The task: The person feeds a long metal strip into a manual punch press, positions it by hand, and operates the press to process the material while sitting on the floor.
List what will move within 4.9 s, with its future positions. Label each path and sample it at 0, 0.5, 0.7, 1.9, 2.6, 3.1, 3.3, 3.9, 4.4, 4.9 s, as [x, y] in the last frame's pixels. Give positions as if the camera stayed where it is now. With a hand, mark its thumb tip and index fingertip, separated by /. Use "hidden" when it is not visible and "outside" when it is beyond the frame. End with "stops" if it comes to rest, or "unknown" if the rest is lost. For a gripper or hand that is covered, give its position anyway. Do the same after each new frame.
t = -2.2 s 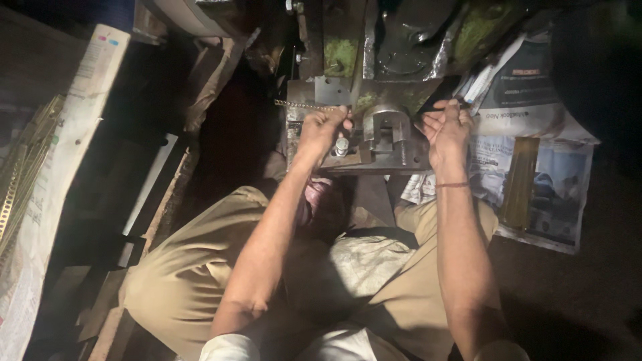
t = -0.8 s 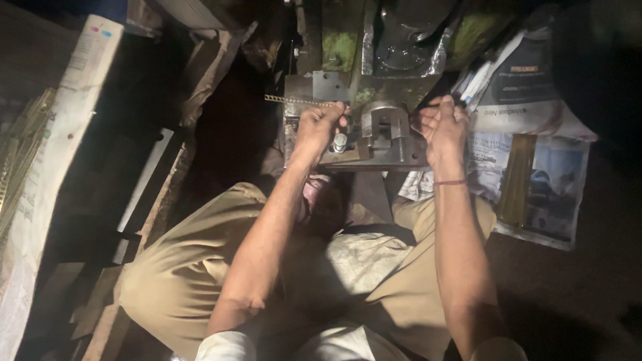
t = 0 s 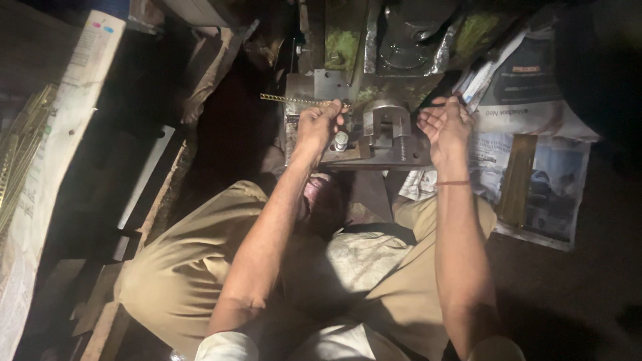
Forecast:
perforated brass strip: [298, 100] [296, 99] [295, 100] [293, 98] [292, 98] [290, 99] [290, 97] [287, 100] stops
right hand: [454, 98]/[438, 102] [452, 98]/[440, 103] [451, 98]/[439, 103] [446, 95]/[438, 104] [441, 96]/[432, 107] [441, 96]/[433, 107] [440, 96]/[433, 107] [437, 97]/[430, 109] [431, 99]/[424, 109] [430, 100]/[426, 108]

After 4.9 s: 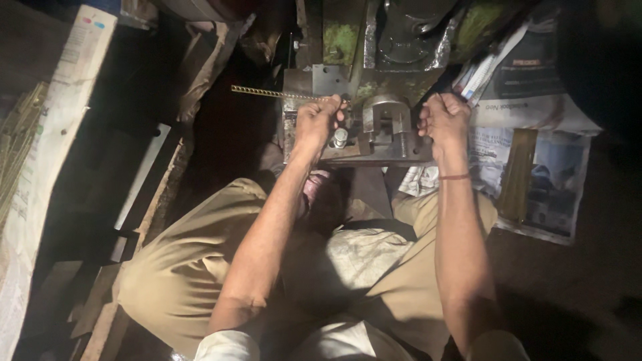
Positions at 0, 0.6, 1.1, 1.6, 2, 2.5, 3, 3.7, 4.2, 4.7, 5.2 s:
perforated brass strip: [284, 94] [284, 95] [282, 94] [282, 91] [280, 91] [278, 91] [274, 90] [282, 88] [284, 85] [279, 89] [274, 85]
right hand: [433, 95]/[428, 103] [431, 99]/[428, 108] [428, 101]/[428, 112] [426, 100]/[426, 110] [427, 103]/[432, 113] [423, 101]/[420, 109] [427, 102]/[427, 109] [424, 106]/[434, 116] [424, 107]/[432, 115] [421, 105]/[427, 110] [424, 110]/[430, 104]

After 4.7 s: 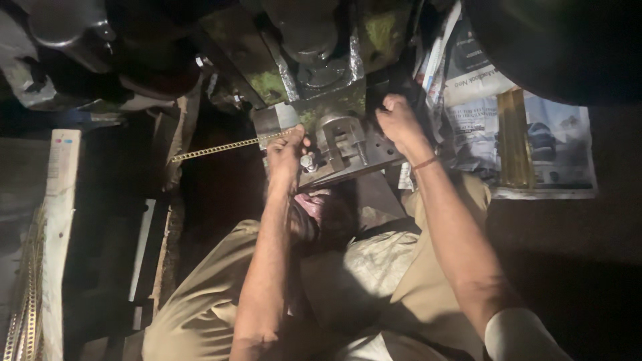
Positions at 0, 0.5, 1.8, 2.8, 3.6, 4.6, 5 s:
perforated brass strip: [243, 143] [239, 142] [207, 131] [202, 131] [214, 147] stops
plain brass strip: hidden hidden [494, 129] [501, 129] [505, 149] [424, 95] [424, 100]
left hand: [300, 125]/[307, 141] [296, 124]/[305, 136] [278, 118]/[281, 122] [274, 110]/[283, 123] [272, 130]/[281, 146] [268, 135]/[277, 145] [267, 136]/[275, 144]
right hand: [376, 107]/[383, 109] [381, 110]/[384, 103] [496, 168]/[501, 165] [505, 161]/[509, 163] [469, 173]/[469, 163] [410, 96]/[409, 92] [420, 97]/[412, 94]

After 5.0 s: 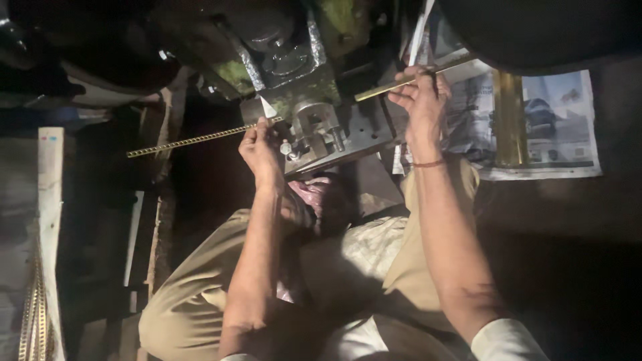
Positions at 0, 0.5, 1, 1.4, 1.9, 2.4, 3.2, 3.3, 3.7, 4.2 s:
perforated brass strip: [206, 137] [204, 135] [208, 140] [200, 145] [255, 198] [267, 226] [223, 202] [149, 178] hidden hidden
plain brass strip: [426, 74] [428, 70] [433, 66] [438, 66] [412, 54] [447, 44] hidden hidden hidden [452, 39]
left hand: [262, 120]/[270, 128] [259, 118]/[269, 131] [259, 120]/[268, 130] [221, 134]/[232, 141] [279, 200]/[288, 207] [311, 233]/[315, 245] [248, 208]/[264, 216] [183, 177]/[207, 180] outside/[0, 233] [254, 187]/[249, 172]
right hand: [422, 70]/[413, 67] [411, 71]/[410, 65] [411, 70]/[410, 65] [412, 72]/[412, 67] [381, 59]/[383, 56] [379, 59]/[382, 56] [432, 68]/[425, 59] [484, 62]/[472, 52] [449, 52]/[439, 47] [412, 50]/[403, 57]

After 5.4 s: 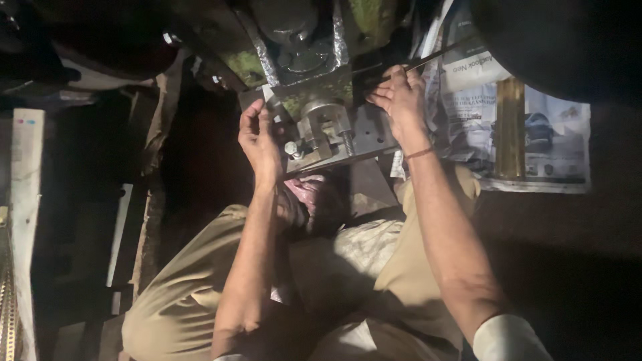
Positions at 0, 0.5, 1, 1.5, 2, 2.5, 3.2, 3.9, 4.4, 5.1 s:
plain brass strip: [433, 56] [437, 61] [436, 58] [432, 56] [432, 60] [415, 55] [410, 52] [393, 56] hidden hidden
left hand: [265, 111]/[263, 103] [262, 111]/[262, 103] [263, 115]/[262, 106] [260, 116]/[260, 107] [259, 118]/[259, 109] [254, 123]/[254, 114] [255, 125]/[254, 116] [272, 121]/[278, 114] [274, 121]/[277, 112] [262, 120]/[252, 109]
right hand: [397, 67]/[389, 74] [393, 71]/[387, 76] [391, 71]/[387, 77] [397, 66]/[387, 73] [397, 66]/[388, 73] [391, 60]/[382, 70] [392, 53]/[381, 63] [363, 79]/[364, 73] [347, 96]/[353, 82] [373, 74]/[378, 69]

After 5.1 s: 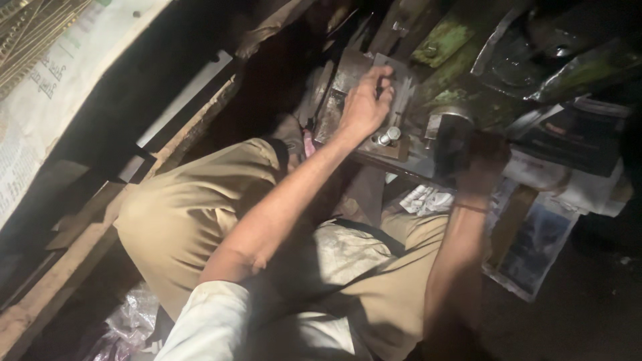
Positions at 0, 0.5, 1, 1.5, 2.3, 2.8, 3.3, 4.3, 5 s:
plain brass strip: hidden hidden hidden hidden [504, 167] [505, 178] [506, 177] [499, 181] [497, 180]
left hand: [388, 90]/[387, 72] [387, 90]/[393, 83] [387, 98]/[398, 93] [398, 105]/[393, 109] [406, 111]/[400, 120] [409, 119]/[406, 125] stops
right hand: [468, 142]/[473, 142] [471, 142]/[478, 131] [463, 142]/[474, 133] [501, 146]/[488, 135] [492, 155]/[475, 152] [491, 164]/[474, 160] [486, 162]/[471, 161] [489, 168]/[474, 165] [486, 168]/[472, 164]

